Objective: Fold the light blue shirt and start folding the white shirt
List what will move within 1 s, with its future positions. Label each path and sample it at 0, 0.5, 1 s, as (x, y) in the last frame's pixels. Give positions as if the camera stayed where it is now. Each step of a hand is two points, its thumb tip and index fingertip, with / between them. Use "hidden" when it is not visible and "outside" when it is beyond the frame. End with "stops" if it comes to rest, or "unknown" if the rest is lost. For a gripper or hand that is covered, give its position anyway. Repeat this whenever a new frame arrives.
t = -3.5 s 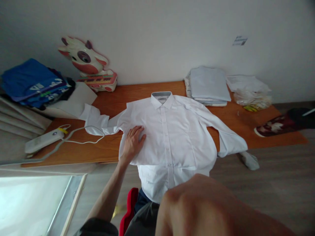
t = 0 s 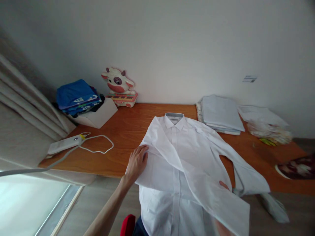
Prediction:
left hand: (147, 153)/(150, 148) (137, 151)/(141, 147) (138, 149)/(142, 146)

